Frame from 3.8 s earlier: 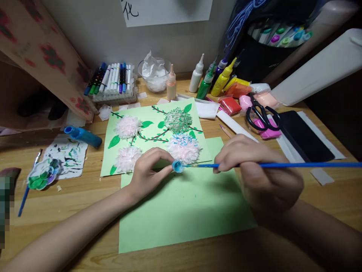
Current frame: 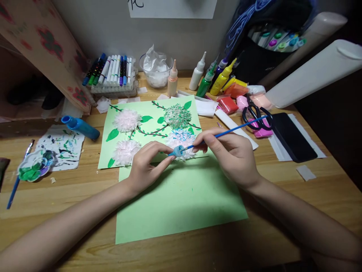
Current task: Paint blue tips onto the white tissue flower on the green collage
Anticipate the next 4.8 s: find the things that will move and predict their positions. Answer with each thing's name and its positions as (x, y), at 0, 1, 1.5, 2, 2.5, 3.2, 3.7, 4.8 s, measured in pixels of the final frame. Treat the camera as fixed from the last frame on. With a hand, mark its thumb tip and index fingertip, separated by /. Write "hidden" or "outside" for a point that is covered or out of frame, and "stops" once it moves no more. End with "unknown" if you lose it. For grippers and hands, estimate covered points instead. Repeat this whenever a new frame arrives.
long blue paintbrush: (225, 133) (202, 138) (203, 138) (203, 138) (226, 128) (231, 133) (233, 133) (236, 138)
left hand: (174, 156)/(173, 154) (169, 156)/(165, 154) (168, 153)/(163, 153) (168, 155)/(164, 153) (163, 149)/(162, 150) (170, 154)/(171, 154) (171, 155)/(171, 154) (173, 157)/(172, 156)
right hand: (204, 136)/(195, 147) (195, 133)/(190, 140) (195, 135)/(188, 141) (196, 135)/(189, 141) (222, 122)/(213, 132) (237, 127)/(228, 133) (239, 127)/(228, 133) (247, 133)/(239, 138)

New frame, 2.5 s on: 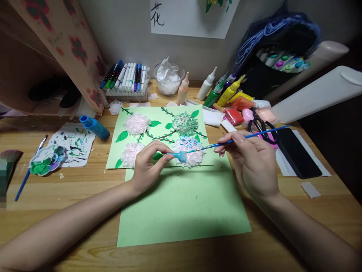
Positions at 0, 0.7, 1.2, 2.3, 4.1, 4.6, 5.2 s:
long blue paintbrush: (238, 139) (242, 143) (244, 143) (247, 150) hidden hidden hidden
small blue-stained nozzle cap: (180, 156) (187, 160) (187, 161) (187, 159) (174, 163) (175, 163) (174, 154)
left hand: (173, 154)/(172, 155) (179, 160)/(179, 159) (179, 160)/(180, 159) (182, 163)/(181, 161) (183, 166)/(182, 167) (182, 166)/(183, 168) (178, 157)/(176, 156)
right hand: (233, 133)/(224, 142) (245, 138)/(235, 143) (246, 139)/(236, 144) (255, 145)/(246, 149) unknown

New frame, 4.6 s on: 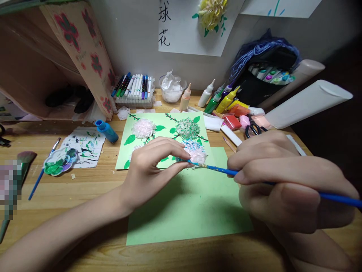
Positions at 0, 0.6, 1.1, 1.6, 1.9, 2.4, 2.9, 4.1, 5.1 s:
long blue paintbrush: hidden (321, 126) (254, 149) (242, 163) (246, 167) (71, 219) (55, 193) (11, 226) (11, 226)
small blue-stained nozzle cap: (184, 159) (181, 153) (180, 158) (178, 154) (165, 149) outside outside (40, 169) (93, 134)
open blue paint bottle: (107, 131) (107, 131) (107, 131) (107, 131) (107, 131) (107, 131) (107, 131) (103, 138) (118, 136)
left hand: (191, 162)/(192, 162) (186, 155)/(185, 154) (186, 159)/(182, 160) (184, 158)/(180, 159) (169, 157)/(164, 158) outside outside (13, 178)/(14, 178) (87, 134)/(86, 135)

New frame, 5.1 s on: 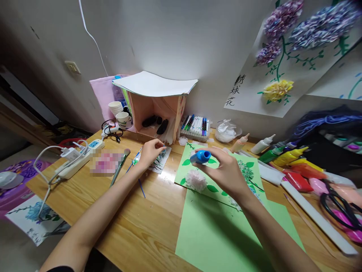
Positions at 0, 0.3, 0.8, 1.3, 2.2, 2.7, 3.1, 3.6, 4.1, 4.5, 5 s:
long blue paintbrush: (141, 186) (141, 186) (141, 186) (137, 180) (142, 179) outside outside outside outside outside (337, 192)
open blue paint bottle: (201, 157) (194, 162) (156, 162) (116, 151) (121, 151) (209, 172) (261, 175) (269, 179) (269, 177) (269, 177) (235, 186)
left hand: (166, 148)/(164, 148) (163, 148)/(161, 143) (153, 171)/(156, 156) (124, 158)/(120, 152) (128, 157)/(123, 151) (215, 180)/(208, 171) (267, 181)/(253, 173) (272, 183)/(261, 177) (274, 182)/(261, 175) (275, 183)/(262, 175) (239, 192)/(233, 184)
right hand: (195, 163)/(196, 153) (188, 168)/(189, 159) (149, 170)/(154, 162) (144, 179)/(145, 181) (148, 194)/(150, 192) outside outside outside outside outside (354, 192)/(344, 192)

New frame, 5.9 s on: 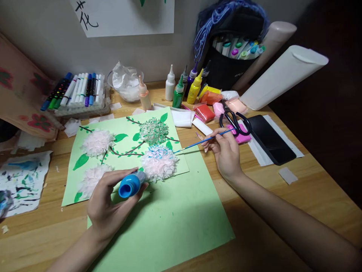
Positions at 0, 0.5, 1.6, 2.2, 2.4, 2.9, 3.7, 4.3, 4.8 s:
long blue paintbrush: (204, 141) (204, 140) (205, 139) (206, 139) (207, 137) (203, 138) (203, 139) (240, 192) (235, 164)
open blue paint bottle: (132, 185) (129, 187) (130, 186) (129, 185) (130, 185) (132, 185) (131, 185) (138, 184) (139, 182)
right hand: (215, 134)/(214, 136) (215, 134)/(214, 136) (214, 133)/(212, 135) (214, 132)/(213, 135) (217, 131)/(216, 133) (211, 132)/(210, 135) (211, 135)/(209, 136) (280, 179)/(246, 189) unknown

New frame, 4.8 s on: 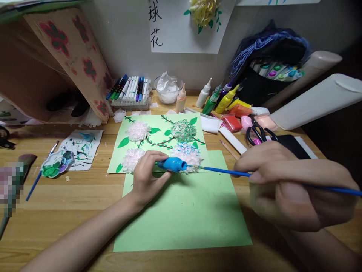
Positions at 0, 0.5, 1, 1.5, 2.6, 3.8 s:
long blue paintbrush: (275, 154) (271, 144) (267, 136) (243, 151) (241, 151) (244, 152)
open blue paint bottle: (173, 165) (172, 163) (171, 161) stops
left hand: (169, 167)/(168, 160) (170, 166)/(169, 158) (171, 165)/(169, 157) (171, 164)/(171, 153) (172, 165)/(172, 155) (172, 165)/(173, 154)

